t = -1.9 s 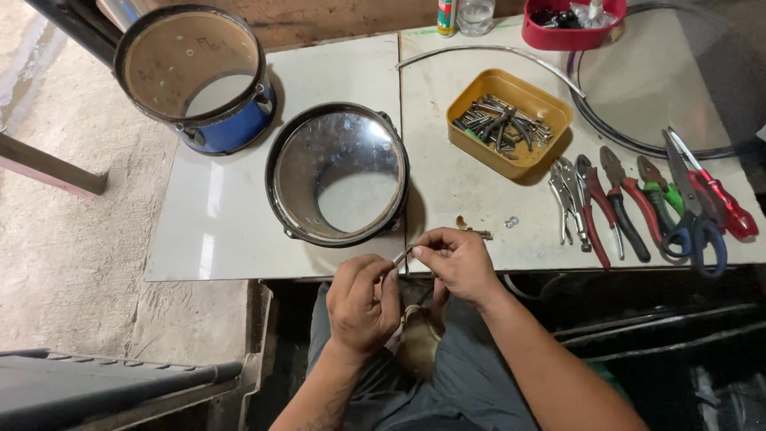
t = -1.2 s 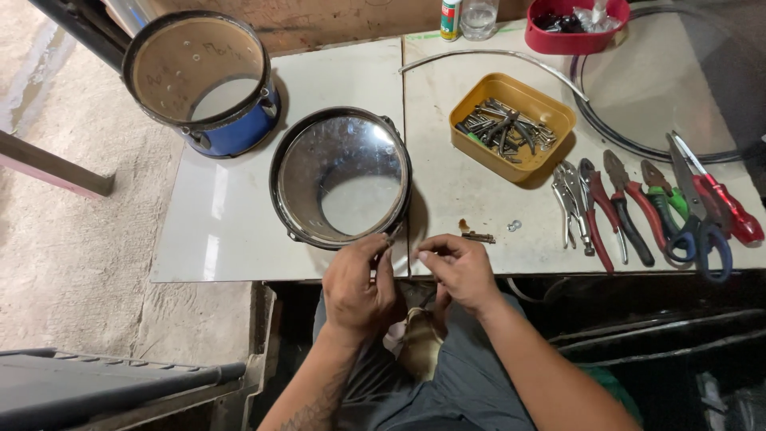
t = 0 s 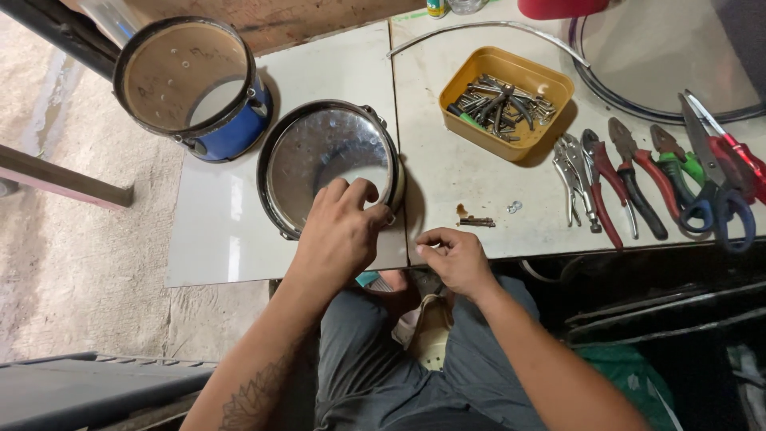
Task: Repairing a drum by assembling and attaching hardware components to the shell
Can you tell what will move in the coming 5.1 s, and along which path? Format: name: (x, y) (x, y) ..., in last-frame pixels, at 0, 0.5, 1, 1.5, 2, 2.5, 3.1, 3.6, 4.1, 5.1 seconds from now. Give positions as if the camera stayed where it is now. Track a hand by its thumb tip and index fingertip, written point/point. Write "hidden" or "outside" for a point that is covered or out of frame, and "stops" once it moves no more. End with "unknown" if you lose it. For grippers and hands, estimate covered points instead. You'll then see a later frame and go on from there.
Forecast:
cream drum shell with black hoop: (330, 170) (330, 170) (329, 174) (328, 180) (321, 184) (324, 182) (321, 180) (321, 180) (318, 180) (314, 176)
metal tension rod: (390, 217) (391, 218) (390, 221) (396, 220) (409, 190) (409, 191) (404, 191) (403, 191) (402, 184) hidden
left hand: (383, 215)/(377, 222) (382, 218)/(380, 225) (300, 203)/(288, 186) (276, 212)/(267, 206) (299, 231)/(251, 220) (344, 247)/(324, 245) (337, 244)/(317, 240) (339, 245)/(317, 241) (343, 243)/(322, 239) (398, 186)/(396, 177)
right hand: (423, 251)/(421, 243) (417, 245)/(414, 236) (395, 227)/(394, 219) (395, 225)/(397, 222) (410, 205)/(407, 187) (413, 201)/(405, 191) (409, 202)/(403, 192) (406, 197)/(400, 193) (395, 191)/(402, 181) (408, 183)/(403, 175)

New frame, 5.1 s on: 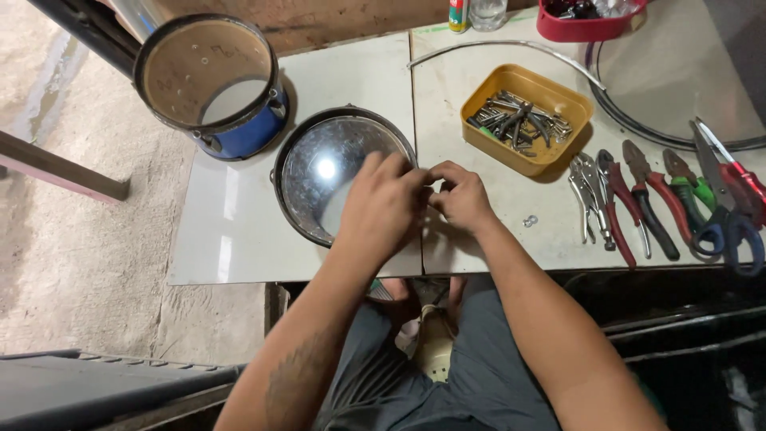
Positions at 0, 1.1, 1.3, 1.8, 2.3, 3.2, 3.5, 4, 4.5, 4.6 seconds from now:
cream drum shell with black hoop: (341, 176) (340, 174) (333, 172) (343, 181) (342, 178) (352, 159) stops
left hand: (426, 190)/(426, 182) (419, 164)/(415, 164) (413, 179)/(405, 171) (339, 257)/(331, 263) (334, 253)/(328, 256) (364, 221)/(358, 222) (400, 194)/(395, 200) (410, 184)/(408, 193) (303, 146)/(296, 147) (289, 196)/(278, 179)
right hand: (427, 189)/(423, 181) (430, 178)/(429, 173) (421, 186)/(420, 179) (348, 267)/(348, 260) (351, 256)/(345, 250) (393, 210)/(392, 223) (425, 187)/(425, 200) (419, 203)/(419, 214) (400, 197)/(409, 188) (401, 196)/(410, 184)

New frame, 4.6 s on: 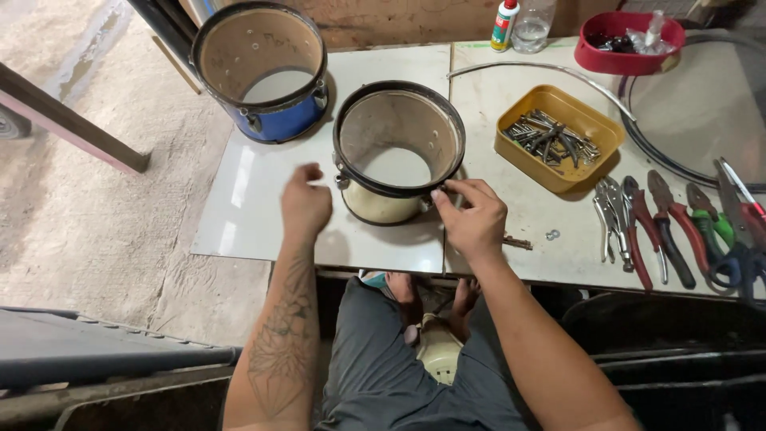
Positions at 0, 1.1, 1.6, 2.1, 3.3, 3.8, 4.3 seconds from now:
cream drum shell with black hoop: (397, 152) (405, 171) (399, 177) (398, 178) (391, 161) stops
metal tension rod: (437, 192) (495, 149) (400, 200) (397, 218) (420, 188) stops
left hand: (326, 181)/(317, 164) (380, 232)/(375, 230) (400, 242)/(391, 240) (402, 243)/(391, 241) (418, 184)/(410, 181) stops
right hand: (435, 195)/(446, 184) (504, 136)/(510, 129) (405, 189)/(409, 180) (412, 197)/(416, 184) (414, 208)/(419, 205) (415, 218)/(422, 207) (420, 206)/(421, 202)

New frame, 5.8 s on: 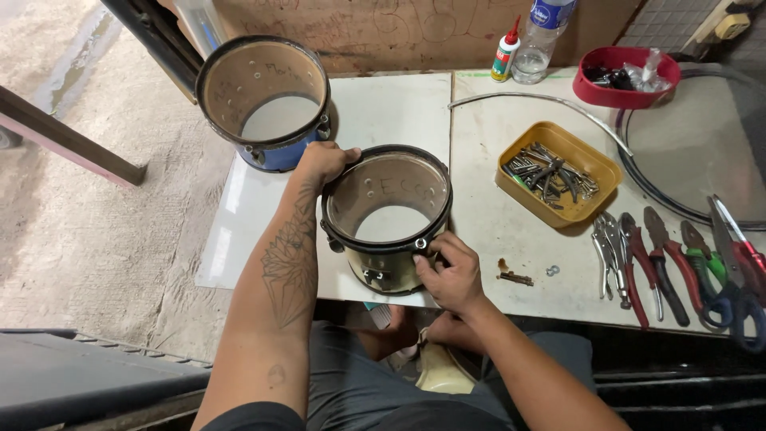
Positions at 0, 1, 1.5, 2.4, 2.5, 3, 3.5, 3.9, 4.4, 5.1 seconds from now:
cream drum shell with black hoop: (387, 217) (386, 214) (383, 216) (384, 216) (382, 219) (387, 227) (405, 212) (455, 213) (460, 213) (463, 208)
metal tension rod: (420, 248) (420, 249) (415, 251) (419, 253) (419, 254) (421, 255) (421, 255) (421, 255) (421, 255) (460, 256)
left hand: (359, 153)/(346, 163) (413, 250)/(421, 245) (416, 250)/(418, 245) (415, 251)/(420, 248) (418, 255)/(420, 247) (320, 171)/(335, 195) (345, 158)/(356, 180) (408, 142)/(411, 167) (447, 190)/(423, 149) (486, 259)/(487, 252)
right hand: (417, 254)/(427, 256) (423, 260)/(424, 258) (426, 161)/(427, 172) (427, 166)/(426, 175) (424, 168)/(424, 176) (428, 170)/(428, 182) (454, 161)/(454, 171) (522, 173)/(515, 184) stops

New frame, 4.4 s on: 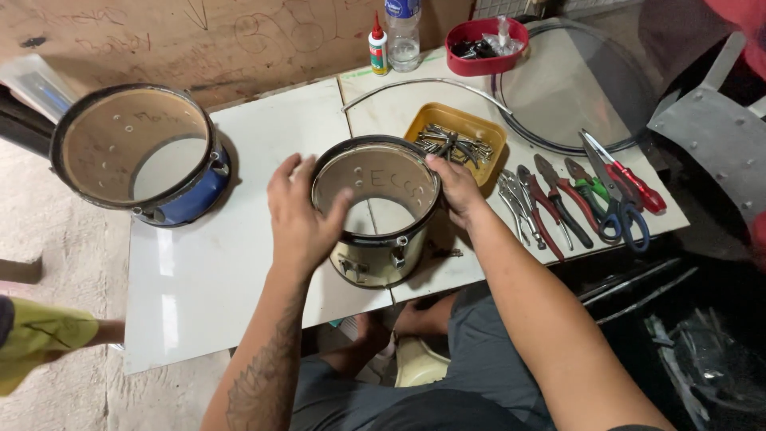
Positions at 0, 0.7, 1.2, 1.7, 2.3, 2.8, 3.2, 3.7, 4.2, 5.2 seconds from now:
metal tension rod: (400, 245) (395, 248) (393, 246) (390, 243) (387, 246) (451, 231) (493, 251) (488, 254) (487, 250) (390, 252)
left hand: (349, 194)/(313, 161) (403, 247)/(403, 240) (399, 244)/(400, 239) (394, 237)/(391, 233) (387, 219)/(385, 217) (386, 225)/(382, 224) (384, 240)/(377, 237) (385, 246)/(382, 246) (379, 246)/(383, 245) (363, 243)/(367, 230)
right hand: (423, 156)/(420, 165) (420, 157)/(416, 167) (434, 160)/(437, 162) (400, 260)/(405, 248) (401, 249)/(400, 251) (454, 239)/(454, 235) (486, 248)/(489, 245) (482, 253)/(483, 247) (481, 250)/(483, 244) (398, 259)/(398, 252)

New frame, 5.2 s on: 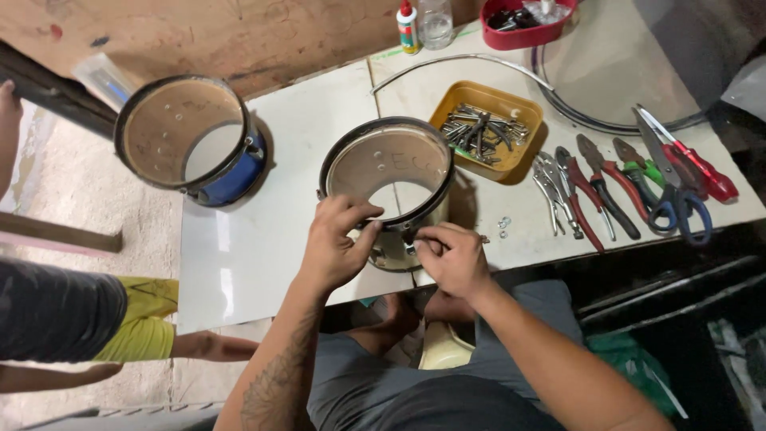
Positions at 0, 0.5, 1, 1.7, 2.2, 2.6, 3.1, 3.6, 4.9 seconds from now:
left hand: (379, 224)/(383, 212) (381, 224)/(385, 217) (380, 224)/(383, 217) (386, 225)/(386, 223) (386, 226)/(387, 223) (391, 234)/(388, 222) (343, 178)/(347, 189) (346, 180)/(345, 197) (440, 196)/(437, 141)
right hand: (417, 242)/(416, 235) (407, 243)/(418, 239) (411, 247)/(421, 238) (405, 241)/(415, 239) (447, 196)/(476, 160) (444, 162)/(440, 150) (449, 157)/(432, 155) (450, 161)/(444, 149) (441, 166)/(439, 165)

